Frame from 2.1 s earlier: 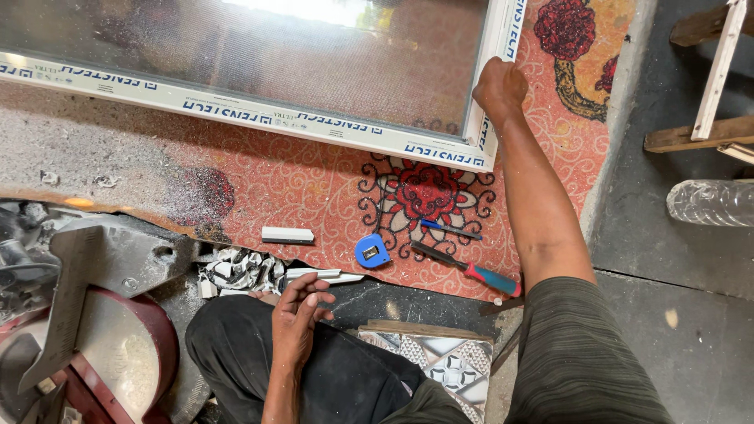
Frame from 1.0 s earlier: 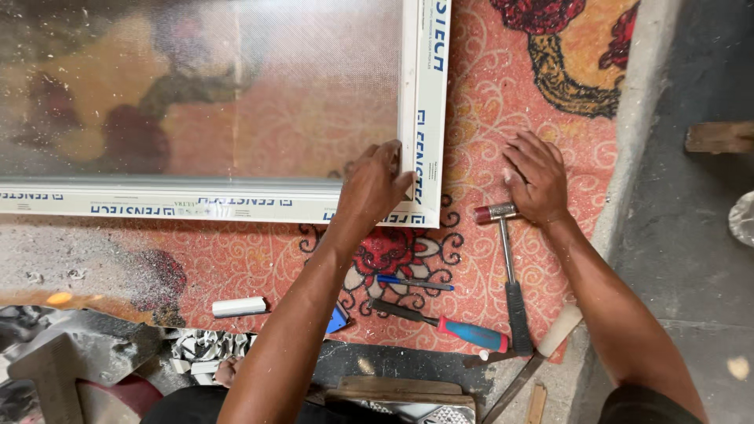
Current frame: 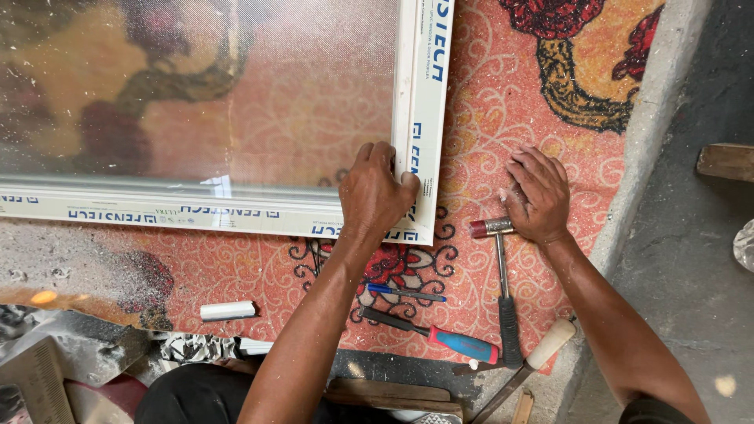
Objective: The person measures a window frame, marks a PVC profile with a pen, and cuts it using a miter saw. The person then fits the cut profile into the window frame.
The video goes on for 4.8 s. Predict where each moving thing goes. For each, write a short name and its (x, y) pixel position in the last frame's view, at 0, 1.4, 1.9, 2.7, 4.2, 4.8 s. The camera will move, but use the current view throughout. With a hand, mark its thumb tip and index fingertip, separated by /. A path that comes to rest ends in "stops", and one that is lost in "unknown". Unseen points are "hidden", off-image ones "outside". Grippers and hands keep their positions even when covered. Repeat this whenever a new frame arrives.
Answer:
short white mitered PVC glazing bead: (403, 94) (410, 84) (409, 81) (374, 76) outside outside
left hand: (406, 174)/(391, 159) (406, 180)/(395, 173) (407, 185)/(394, 172) (378, 118)/(358, 85) outside outside
right hand: (509, 187)/(509, 163) (487, 204)/(495, 177) (487, 200)/(496, 173) (489, 203)/(498, 176) outside outside

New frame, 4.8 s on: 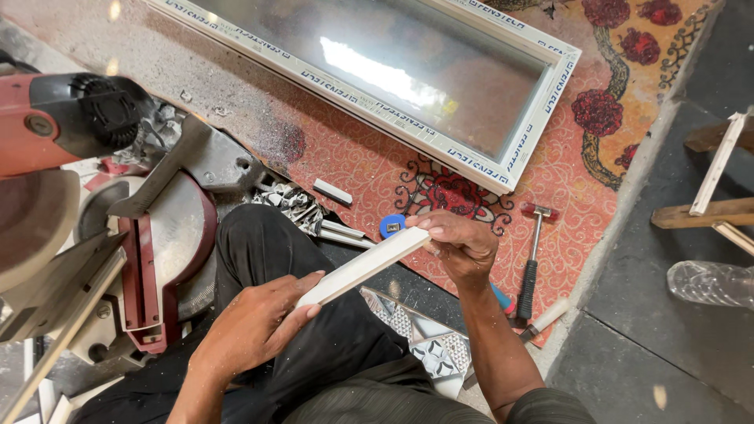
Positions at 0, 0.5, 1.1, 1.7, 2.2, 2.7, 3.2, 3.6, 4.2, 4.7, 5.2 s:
short white mitered PVC glazing bead: (342, 280) (335, 292) (353, 294) (347, 298) (344, 293) (345, 291) (345, 293) (349, 291) (350, 294) (372, 274) (371, 253)
left hand: (315, 306)/(321, 274) (299, 314)/(299, 272) (292, 316)/(289, 279) (287, 319)/(289, 286) (289, 317)/(290, 284) (291, 315)/(290, 281) (288, 319)/(285, 281) (291, 317)/(287, 280) (292, 317)/(294, 283) (305, 314)/(302, 283) (316, 301)/(300, 282)
right hand: (425, 247)/(435, 235) (405, 243)/(402, 231) (402, 226)/(393, 223) (400, 229)/(395, 232) (405, 236)/(395, 227) (404, 235)/(396, 220) (398, 233)/(394, 225) (409, 233)/(407, 222) (412, 227)/(405, 217) (450, 214)/(447, 213) (391, 251)/(379, 227)

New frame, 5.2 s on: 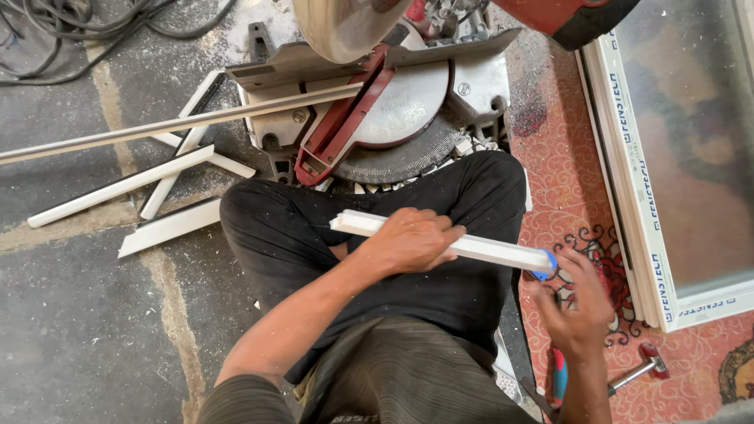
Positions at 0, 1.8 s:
short white mitered PVC glazing bead: (442, 241) (549, 277)
long thin white PVC profile: (165, 127) (246, 149)
left hand: (455, 260)/(457, 235) (203, 169)/(185, 161)
right hand: (536, 285)/(554, 263) (499, 263)/(513, 251)

